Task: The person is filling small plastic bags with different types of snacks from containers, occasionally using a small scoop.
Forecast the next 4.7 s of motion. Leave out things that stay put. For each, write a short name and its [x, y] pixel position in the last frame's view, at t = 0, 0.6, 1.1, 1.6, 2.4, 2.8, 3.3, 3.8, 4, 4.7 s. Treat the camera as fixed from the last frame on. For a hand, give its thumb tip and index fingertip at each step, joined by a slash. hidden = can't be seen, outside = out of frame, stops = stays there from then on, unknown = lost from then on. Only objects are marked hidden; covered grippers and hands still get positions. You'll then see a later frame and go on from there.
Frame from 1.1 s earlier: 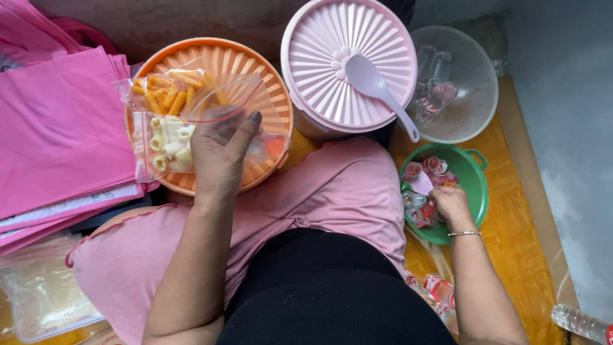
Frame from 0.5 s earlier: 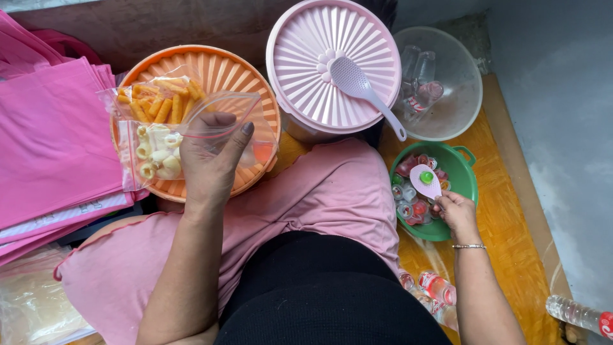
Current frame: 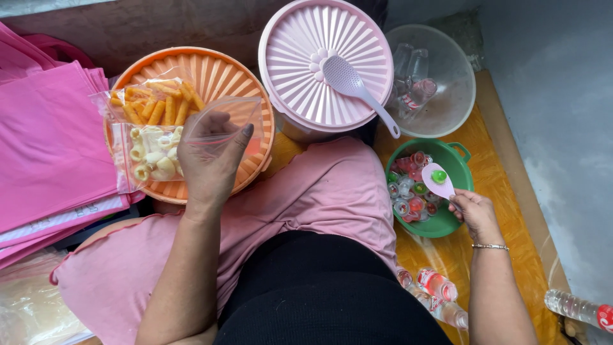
small clear zip bag: [230, 129] [257, 130] [240, 122] [224, 116] [227, 128] [229, 128] [229, 127] [228, 127] [229, 127] [232, 121]
pink plastic scoop: [439, 182] [392, 139] [204, 88] [221, 38] [437, 170] [453, 165] [438, 175] [427, 167] [421, 166] [445, 171]
green jelly cup: [439, 176] [395, 126] [254, 74] hidden hidden hidden hidden hidden hidden hidden
orange jelly cup: [433, 181] [433, 181] [433, 181] [433, 181] [433, 181] [433, 181] [419, 167] [406, 162] [403, 161] [432, 162]
left hand: [249, 126]/[224, 116] [272, 136]/[242, 118] [261, 127]/[234, 112] [240, 112]/[231, 107] [244, 124]/[226, 114] [246, 124]/[228, 114] [245, 124]/[229, 116] [246, 129]/[227, 117] [248, 126]/[230, 116] [259, 132]/[228, 116]
right hand: [453, 197]/[451, 191] [431, 142]/[415, 131] [308, 76]/[294, 58] [352, 57]/[350, 26] [445, 177]/[441, 171] [478, 173]/[467, 165] [454, 192]/[451, 185] [442, 178]/[441, 173] [438, 175]/[433, 172] [468, 186]/[462, 182]

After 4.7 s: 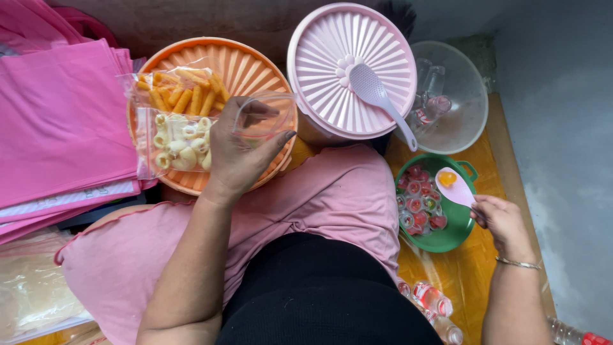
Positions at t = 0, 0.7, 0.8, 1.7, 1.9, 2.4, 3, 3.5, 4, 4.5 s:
small clear zip bag: [266, 117] [286, 119] [278, 114] [260, 112] [260, 111] [262, 123] [278, 157] [265, 159] [262, 163] [263, 140]
pink plastic scoop: [456, 188] [355, 117] [291, 88] [483, 136] [456, 203] [444, 242] stops
green jelly cup: hidden hidden hidden hidden hidden hidden hidden hidden [246, 174] [251, 162]
orange jelly cup: [447, 178] [280, 136] [247, 101] [248, 129] [248, 132] hidden hidden [250, 186] [252, 185] [259, 172]
left hand: [291, 131]/[263, 112] [302, 131]/[276, 112] [302, 127]/[275, 105] [279, 119]/[260, 93] [282, 120]/[250, 85] [270, 120]/[276, 125] [286, 167]/[291, 143] [261, 154]/[266, 145] [244, 155]/[242, 156] [254, 140]/[241, 117]
right hand: [475, 206]/[469, 201] [415, 110]/[398, 98] [375, 81]/[361, 69] [490, 165]/[490, 162] [476, 219]/[473, 221] [451, 155]/[446, 145] [297, 146]/[295, 139] [284, 148]/[284, 134] [283, 144]/[288, 139] [289, 119]/[295, 117]

